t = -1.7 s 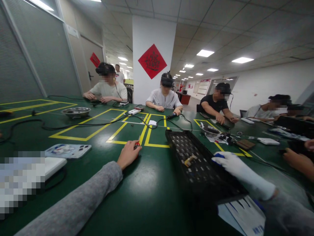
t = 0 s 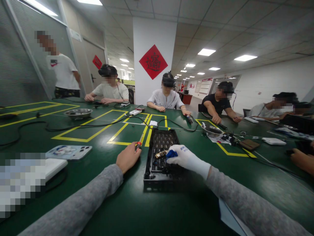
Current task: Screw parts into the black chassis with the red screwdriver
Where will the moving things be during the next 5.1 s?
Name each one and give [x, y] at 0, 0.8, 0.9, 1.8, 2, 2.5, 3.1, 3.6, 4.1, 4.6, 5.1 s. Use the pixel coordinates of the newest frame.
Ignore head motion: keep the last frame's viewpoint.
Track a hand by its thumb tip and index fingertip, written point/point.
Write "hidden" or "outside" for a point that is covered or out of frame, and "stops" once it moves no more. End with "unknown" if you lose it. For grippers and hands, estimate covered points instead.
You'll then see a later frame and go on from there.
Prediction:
red screwdriver: [138, 145] [189, 150] [189, 155] [186, 155] stops
small gold circuit board: [161, 154] [161, 154] [161, 154] [159, 151] [161, 149] [161, 168] [159, 172] stops
left hand: [140, 148]/[139, 144] [151, 147]/[150, 139] stops
right hand: [168, 163]/[168, 157] [192, 148]/[183, 143] [193, 153]/[184, 148] [162, 150]/[162, 148] [166, 147]/[166, 147] [167, 166]/[166, 165] [165, 171]/[165, 171] [165, 167]/[164, 167] [164, 170]/[163, 168] [164, 172]/[163, 171] [164, 171]/[161, 166]

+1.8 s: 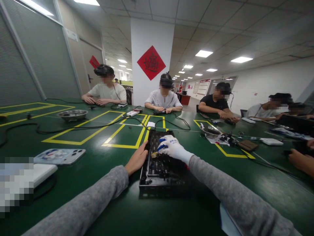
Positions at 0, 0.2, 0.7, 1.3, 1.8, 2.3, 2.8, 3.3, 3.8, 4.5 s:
small gold circuit board: [156, 154] [157, 151] [158, 168] [156, 174] [157, 174] [155, 173] stops
right hand: [159, 152]/[159, 150] [163, 150]/[163, 149] [163, 170]/[163, 169] [161, 175]/[162, 175] [162, 172]/[160, 171] [161, 175]/[160, 172] [160, 177]/[160, 176] [160, 176]/[158, 170] [160, 177]/[158, 175] [160, 176]/[159, 175]

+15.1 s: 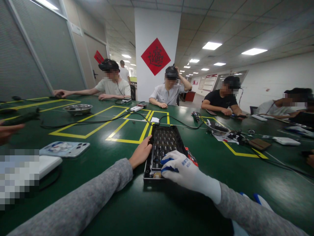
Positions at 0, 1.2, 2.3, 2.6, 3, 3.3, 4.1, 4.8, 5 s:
red screwdriver: [190, 155] [190, 155] [179, 130] [185, 129] [187, 127] [187, 127] [196, 155] [190, 154] [190, 154]
left hand: [150, 145]/[152, 135] [150, 145]/[152, 135] [153, 147]/[157, 146] [156, 148]/[157, 146] stops
right hand: [164, 174]/[163, 173] [190, 148]/[188, 145] [172, 136]/[173, 133] [176, 134]/[177, 131] [178, 132]/[178, 130] [178, 131]/[177, 130] [195, 149]/[187, 145] [170, 138]/[177, 142] [160, 141]/[165, 147]

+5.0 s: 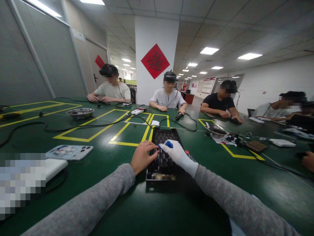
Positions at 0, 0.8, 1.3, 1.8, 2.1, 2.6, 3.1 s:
left hand: [158, 151]/[160, 149] [157, 147]/[158, 150] [156, 148]/[155, 150] [153, 149]/[153, 153] [148, 162]/[151, 169] [152, 169]/[153, 175] [154, 170]/[154, 176]
right hand: [161, 144]/[166, 150] [161, 149]/[162, 149] [162, 146]/[161, 145] [160, 151]/[162, 155] [158, 172]/[158, 173] [159, 173]/[157, 173] [159, 170]/[160, 171]

